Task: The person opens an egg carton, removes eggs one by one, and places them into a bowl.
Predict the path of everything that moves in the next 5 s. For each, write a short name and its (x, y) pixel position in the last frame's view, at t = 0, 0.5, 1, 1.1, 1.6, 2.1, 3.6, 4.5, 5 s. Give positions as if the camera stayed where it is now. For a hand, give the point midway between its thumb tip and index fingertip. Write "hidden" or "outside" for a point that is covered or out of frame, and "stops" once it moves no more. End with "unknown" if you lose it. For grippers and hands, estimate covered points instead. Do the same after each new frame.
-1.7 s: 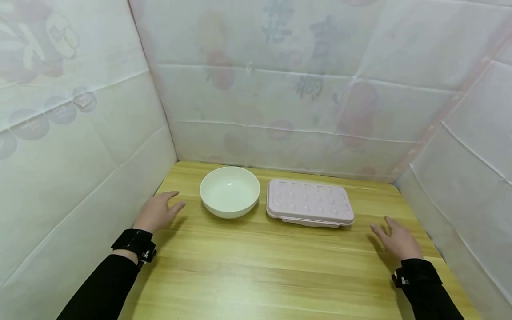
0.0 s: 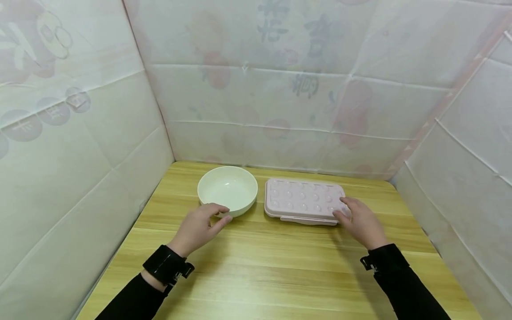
left hand: (224, 217) (242, 226) (258, 235) (261, 235) (263, 223) (260, 212) (267, 203) stops
right hand: (337, 207) (329, 208) (320, 210) (318, 210) (308, 214) (303, 217) (298, 210) stops

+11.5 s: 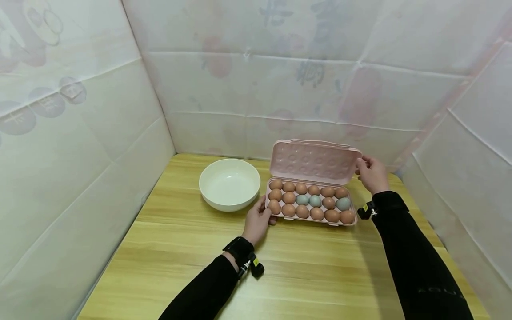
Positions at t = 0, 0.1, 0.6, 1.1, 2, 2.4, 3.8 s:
left hand: (263, 203) (262, 203) (261, 203) (260, 205) (261, 221) (264, 231) (259, 232)
right hand: (361, 156) (361, 157) (364, 163) (365, 168) (313, 196) (280, 207) (270, 204)

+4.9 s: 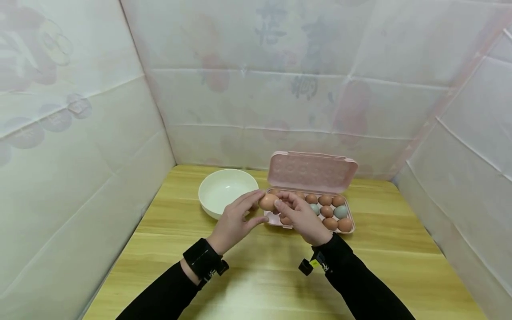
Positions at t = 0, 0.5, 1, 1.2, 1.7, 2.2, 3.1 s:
brown egg: (269, 202) (263, 205) (249, 199) (241, 198) (226, 195) (227, 200) (228, 203)
left hand: (262, 208) (262, 208) (248, 200) (239, 199) (225, 195) (223, 199) (221, 203)
right hand: (271, 200) (267, 204) (275, 205) (283, 206) (293, 210) (293, 212) (290, 215)

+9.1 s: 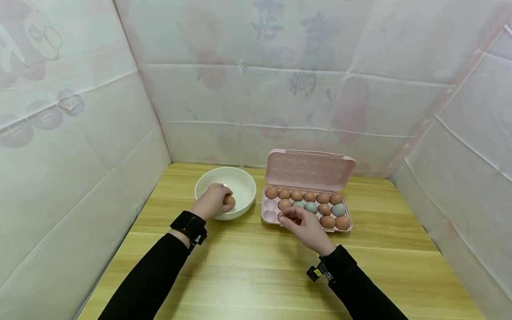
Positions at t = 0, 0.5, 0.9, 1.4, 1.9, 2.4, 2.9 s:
left hand: (228, 202) (226, 202) (225, 203) (220, 205) (222, 201) (234, 202) (245, 217)
right hand: (278, 219) (279, 218) (283, 214) (280, 198) (273, 189) (268, 189) (267, 196)

